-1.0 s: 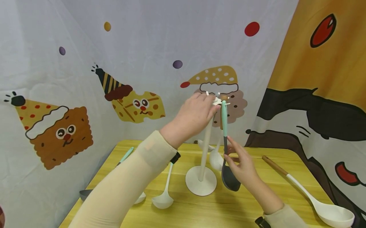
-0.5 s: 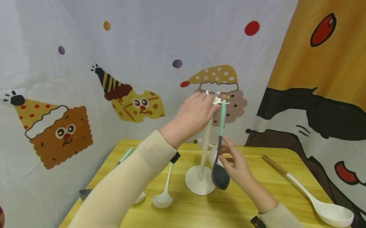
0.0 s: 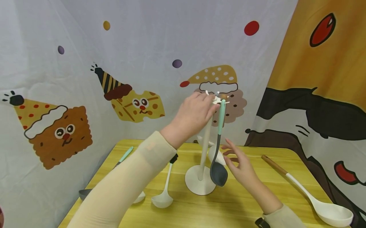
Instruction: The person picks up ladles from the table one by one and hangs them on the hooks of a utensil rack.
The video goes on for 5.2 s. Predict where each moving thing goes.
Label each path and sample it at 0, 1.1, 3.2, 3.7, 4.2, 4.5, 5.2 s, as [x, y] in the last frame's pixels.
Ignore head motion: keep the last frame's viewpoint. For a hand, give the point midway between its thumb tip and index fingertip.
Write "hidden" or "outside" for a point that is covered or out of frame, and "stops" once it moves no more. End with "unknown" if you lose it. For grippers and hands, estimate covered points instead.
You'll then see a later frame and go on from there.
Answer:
white ladle with wooden handle: [304, 190] [304, 190] hidden hidden hidden [284, 170] [273, 162]
right hand: [226, 149] [265, 167] unknown

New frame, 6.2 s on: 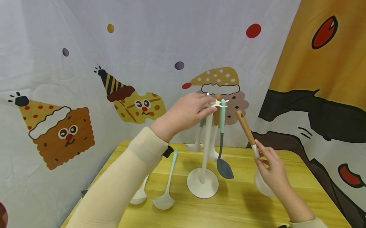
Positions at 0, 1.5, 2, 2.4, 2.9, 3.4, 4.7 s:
white ladle with wooden handle: [257, 154] [245, 149] [242, 148] [241, 147] [239, 147] [236, 147] [218, 148]
right hand: [257, 150] [245, 147] [243, 146] [241, 145] [240, 146] [236, 146] [219, 145]

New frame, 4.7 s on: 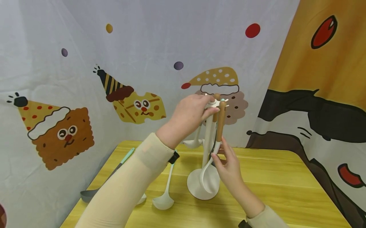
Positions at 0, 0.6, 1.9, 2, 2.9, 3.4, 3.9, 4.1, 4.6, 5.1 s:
white ladle with mint handle: [169, 181] [169, 181] [169, 181] [169, 181] [169, 179] [169, 179] [169, 178] [168, 173] [169, 151] [173, 140]
left hand: [218, 106] [218, 106] [169, 157] [169, 163] [169, 182] [169, 185] [168, 182] [169, 176] [171, 158] [175, 149]
right hand: [218, 146] [222, 146] [241, 129] [239, 123] [208, 102] [208, 104] [209, 105] stops

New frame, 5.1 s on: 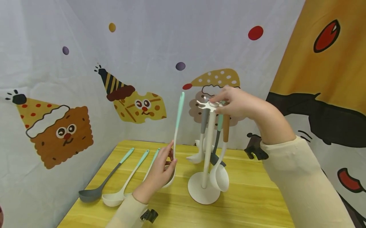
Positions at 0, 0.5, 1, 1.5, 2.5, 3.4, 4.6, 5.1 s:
white ladle with mint handle: [175, 141] [179, 143] [181, 145] [182, 145] [186, 144] [192, 143] [198, 143] [198, 142]
left hand: [176, 151] [178, 154] [179, 156] [181, 156] [186, 155] [193, 156] [194, 160] [186, 160]

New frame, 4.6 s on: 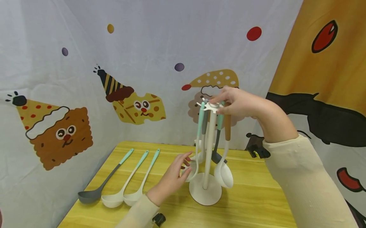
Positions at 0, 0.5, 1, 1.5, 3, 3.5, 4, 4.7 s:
white ladle with mint handle: [146, 177] [146, 177] [146, 177] [146, 177] [147, 176] [148, 175] [149, 174] [151, 167]
left hand: [193, 161] [186, 161] [171, 163] [160, 171] [144, 181] [145, 182] [146, 179] [149, 171]

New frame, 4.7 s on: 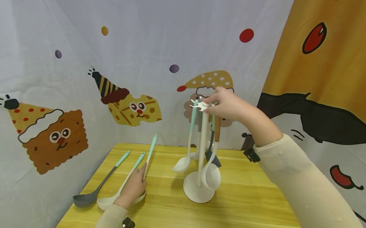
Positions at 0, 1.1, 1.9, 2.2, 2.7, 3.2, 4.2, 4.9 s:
white ladle with mint handle: [146, 168] [156, 156] [165, 147] [167, 146] [171, 143] [173, 143] [179, 145] [182, 145]
left hand: [145, 172] [155, 163] [164, 158] [166, 156] [171, 154] [172, 154] [178, 155] [183, 155]

